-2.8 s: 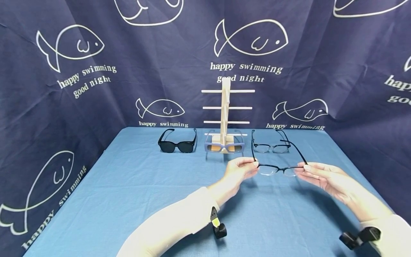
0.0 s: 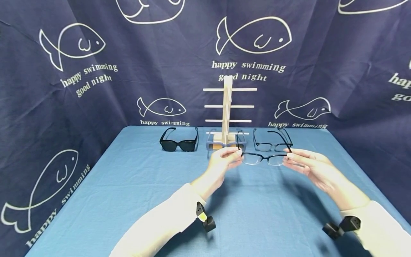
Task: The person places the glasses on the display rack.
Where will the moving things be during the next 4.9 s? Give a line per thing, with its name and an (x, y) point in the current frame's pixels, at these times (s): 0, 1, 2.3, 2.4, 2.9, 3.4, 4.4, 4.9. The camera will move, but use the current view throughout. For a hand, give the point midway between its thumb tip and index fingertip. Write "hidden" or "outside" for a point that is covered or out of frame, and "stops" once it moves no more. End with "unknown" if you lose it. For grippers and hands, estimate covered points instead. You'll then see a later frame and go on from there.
black half-rim glasses: (265, 157) (256, 150) (247, 146) (247, 146) (243, 144) (242, 144) (236, 141) (234, 139)
left hand: (246, 151) (236, 145) (228, 140) (228, 139) (225, 139) (223, 139) (218, 136) (217, 135)
right hand: (294, 155) (283, 148) (271, 143) (271, 143) (269, 142) (266, 140) (260, 137) (258, 136)

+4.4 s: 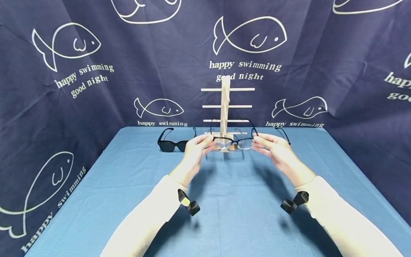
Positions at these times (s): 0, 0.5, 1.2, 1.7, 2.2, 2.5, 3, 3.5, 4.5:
black half-rim glasses: (234, 141) (232, 139) (230, 136) (228, 135) (226, 134) stops
left hand: (216, 136) (215, 135) (212, 132) (211, 131) (210, 130) stops
right hand: (258, 136) (256, 135) (254, 133) (252, 131) (250, 131) (250, 131) (249, 130) (248, 129) (248, 127)

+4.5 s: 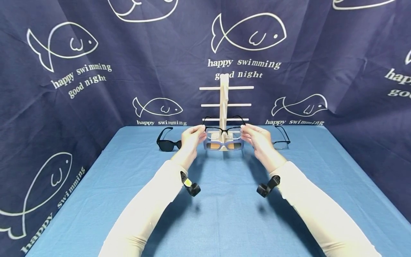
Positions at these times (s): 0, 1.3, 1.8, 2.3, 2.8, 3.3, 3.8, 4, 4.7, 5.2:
left hand: (208, 126) (205, 127) (209, 127) (214, 127) (222, 128) (231, 128) (242, 130) (246, 131) (257, 134) (261, 136)
right hand: (248, 125) (254, 129) (257, 130) (263, 130) (271, 130) (277, 130) (283, 130) (287, 128) (295, 130) (295, 129)

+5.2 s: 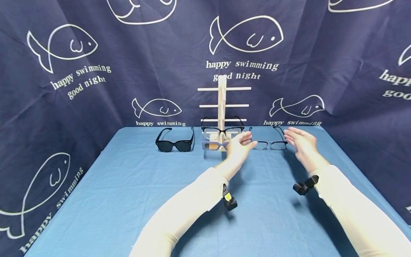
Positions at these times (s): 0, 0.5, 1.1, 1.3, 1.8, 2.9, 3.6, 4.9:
browline glasses with metal bridge: (268, 143) (268, 143) (268, 143) (268, 143) (269, 143) (269, 143) (272, 145) (279, 143)
left hand: (259, 137) (263, 136) (263, 136) (262, 136) (262, 138) (259, 142) (262, 143) (267, 141)
right hand: (292, 129) (290, 128) (293, 132) (292, 134) (290, 138) (286, 142) (291, 143) (302, 143)

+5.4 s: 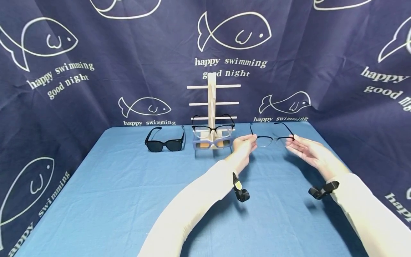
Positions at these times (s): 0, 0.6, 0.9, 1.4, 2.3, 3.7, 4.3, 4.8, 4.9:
browline glasses with metal bridge: (274, 138) (279, 135) (279, 135) (282, 135) (282, 132) (261, 128) (249, 126) (240, 126) (238, 127)
left hand: (261, 135) (265, 132) (264, 132) (266, 132) (263, 129) (240, 126) (228, 125) (218, 125) (217, 124)
right hand: (298, 137) (304, 137) (304, 137) (308, 134) (309, 131) (291, 124) (278, 122) (269, 122) (267, 122)

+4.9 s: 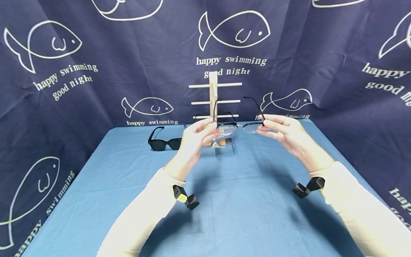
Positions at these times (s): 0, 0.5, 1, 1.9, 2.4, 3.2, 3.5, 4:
browline glasses with metal bridge: (240, 124) (234, 124) (226, 124) (219, 119) (218, 117) (216, 112) stops
left hand: (219, 122) (212, 122) (205, 121) (199, 116) (199, 114) (198, 111) stops
right hand: (268, 119) (262, 118) (254, 117) (247, 112) (244, 110) (241, 107) stops

